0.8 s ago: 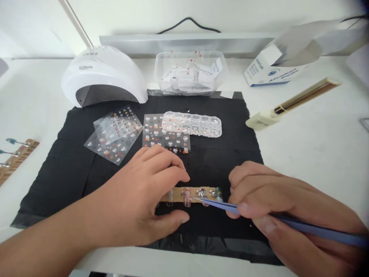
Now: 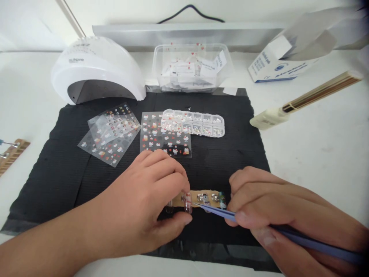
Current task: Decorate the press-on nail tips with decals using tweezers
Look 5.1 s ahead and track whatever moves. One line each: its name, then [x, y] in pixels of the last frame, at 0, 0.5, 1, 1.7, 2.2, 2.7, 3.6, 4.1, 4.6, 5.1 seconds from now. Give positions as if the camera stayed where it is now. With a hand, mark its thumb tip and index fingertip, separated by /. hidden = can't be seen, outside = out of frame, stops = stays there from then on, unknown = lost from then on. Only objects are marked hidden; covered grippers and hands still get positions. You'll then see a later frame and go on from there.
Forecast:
blue tweezers: [274, 228] [268, 226] [273, 224] [280, 212] [276, 202] [274, 199] [279, 202] [280, 202] [279, 201] [279, 178]
left hand: [185, 207]/[186, 202] [185, 207]/[184, 203] [184, 208]/[183, 205] [183, 208]/[182, 207] [184, 206]/[183, 205] [184, 205]/[184, 204] [185, 217]/[193, 210] [185, 210]/[189, 212] [186, 210]/[189, 212] [184, 208]/[199, 210]
right hand: [247, 217]/[239, 228] [249, 215]/[239, 226] [245, 212]/[235, 226] [250, 202]/[238, 216] [245, 198]/[233, 209] [243, 195]/[231, 206] [239, 193]/[232, 209] [242, 191]/[232, 207] [237, 193]/[232, 209] [258, 171]/[252, 179]

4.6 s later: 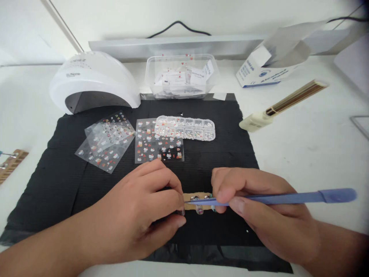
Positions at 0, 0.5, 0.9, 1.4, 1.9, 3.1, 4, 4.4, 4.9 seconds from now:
blue tweezers: [261, 200] [258, 179] [261, 177] [268, 176] [259, 165] hidden hidden hidden hidden
Hello Kitty decal sheet: [160, 139] [160, 139] [160, 139] [160, 139] [157, 140] [185, 166] [195, 184] [194, 188] [199, 189]
left hand: [179, 212]/[182, 215] [178, 211]/[191, 212] [175, 210]/[187, 204] [138, 146]/[135, 143] [147, 142]/[136, 124] [152, 169]/[149, 149] [167, 198]/[169, 197] [165, 198]/[165, 196] [155, 186]/[152, 177]
right hand: [225, 194]/[220, 210] [241, 172]/[236, 180] [257, 167]/[252, 176] [254, 168]/[248, 177] [235, 159]/[233, 164] unknown

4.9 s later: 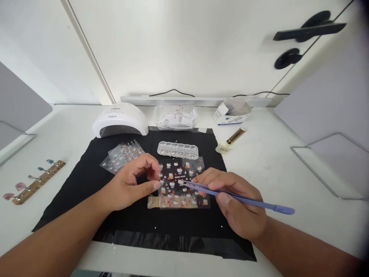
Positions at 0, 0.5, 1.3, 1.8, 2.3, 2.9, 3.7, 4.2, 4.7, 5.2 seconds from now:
blue tweezers: [235, 196] [236, 201] [235, 174] [236, 175] [236, 177] [235, 179] [236, 181] [235, 181] [236, 186] [234, 195]
Hello Kitty decal sheet: [183, 182] [183, 183] [191, 164] [191, 167] [190, 170] [189, 171] [188, 169] [186, 171] [185, 172] [182, 162]
left hand: [158, 182]/[157, 176] [160, 181]/[160, 173] [160, 177]/[164, 168] [158, 173]/[161, 165] [164, 187]/[169, 173] [165, 191]/[171, 175] [169, 193]/[173, 174] [166, 189]/[170, 177] [167, 190]/[169, 175] [167, 189]/[167, 179]
right hand: [221, 193]/[210, 188] [221, 198]/[209, 193] [228, 168]/[221, 166] [228, 170]/[221, 167] [229, 171]/[220, 169] [226, 175]/[219, 172] [227, 177]/[219, 174] [224, 176]/[215, 175] [225, 185]/[216, 180] [219, 195]/[209, 188]

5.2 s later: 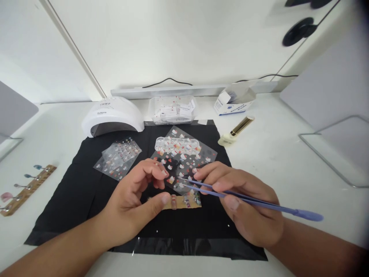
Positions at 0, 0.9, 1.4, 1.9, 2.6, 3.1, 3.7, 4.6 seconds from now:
blue tweezers: [245, 199] [240, 202] [240, 205] [248, 214] [242, 210] [234, 209] [234, 211] [237, 211]
Hello Kitty decal sheet: [181, 160] [179, 166] [180, 167] [183, 165] [184, 171] [182, 164] stops
left hand: [166, 192]/[165, 181] [174, 195]/[174, 175] [172, 191]/[174, 175] [172, 189]/[175, 178] [171, 192]/[175, 183] [168, 190]/[177, 183] [170, 190]/[176, 182] [167, 192]/[177, 189]
right hand: [226, 197]/[215, 191] [222, 199]/[209, 193] [221, 202]/[208, 198] [225, 212]/[211, 209] [226, 207]/[213, 206] [223, 214]/[210, 208] [216, 208]/[209, 212] [215, 208]/[210, 216]

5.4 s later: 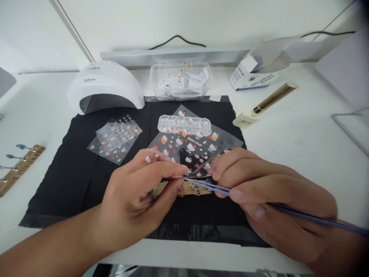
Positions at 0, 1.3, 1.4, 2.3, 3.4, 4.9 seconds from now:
blue tweezers: [276, 206] [265, 196] [260, 193] [254, 192] [254, 192] [257, 155]
Hello Kitty decal sheet: [191, 146] [170, 132] stops
left hand: [174, 176]/[189, 173] [177, 197]/[183, 177] [177, 198]/[182, 179] [178, 194]/[179, 186] [181, 201]/[183, 193] [166, 191]/[178, 200]
right hand: [240, 202]/[233, 213] [230, 191]/[218, 205] [229, 191]/[219, 203] [224, 189]/[215, 200] [223, 190]/[216, 199] [234, 156]/[231, 158]

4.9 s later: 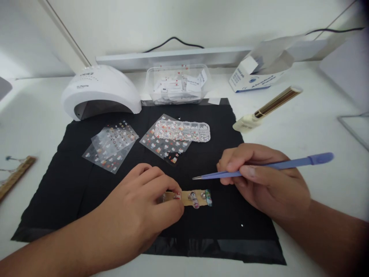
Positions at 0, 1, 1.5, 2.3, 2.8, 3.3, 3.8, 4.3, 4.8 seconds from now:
blue tweezers: [259, 168] [251, 161] [301, 165] hidden hidden hidden hidden hidden hidden
Hello Kitty decal sheet: [166, 138] [166, 138] [169, 139] [143, 143] [183, 169] [172, 188] [177, 192] [174, 188] [167, 187]
left hand: [163, 203]/[175, 213] [157, 145]/[157, 127] [152, 144]/[154, 146] [136, 155]/[132, 151] [163, 197]/[163, 196] [158, 184]/[155, 165] [162, 188]/[159, 165] [161, 183]/[160, 163] [157, 177]/[155, 159]
right hand: [234, 167]/[231, 171] [230, 157]/[228, 161] [274, 152]/[270, 158] unknown

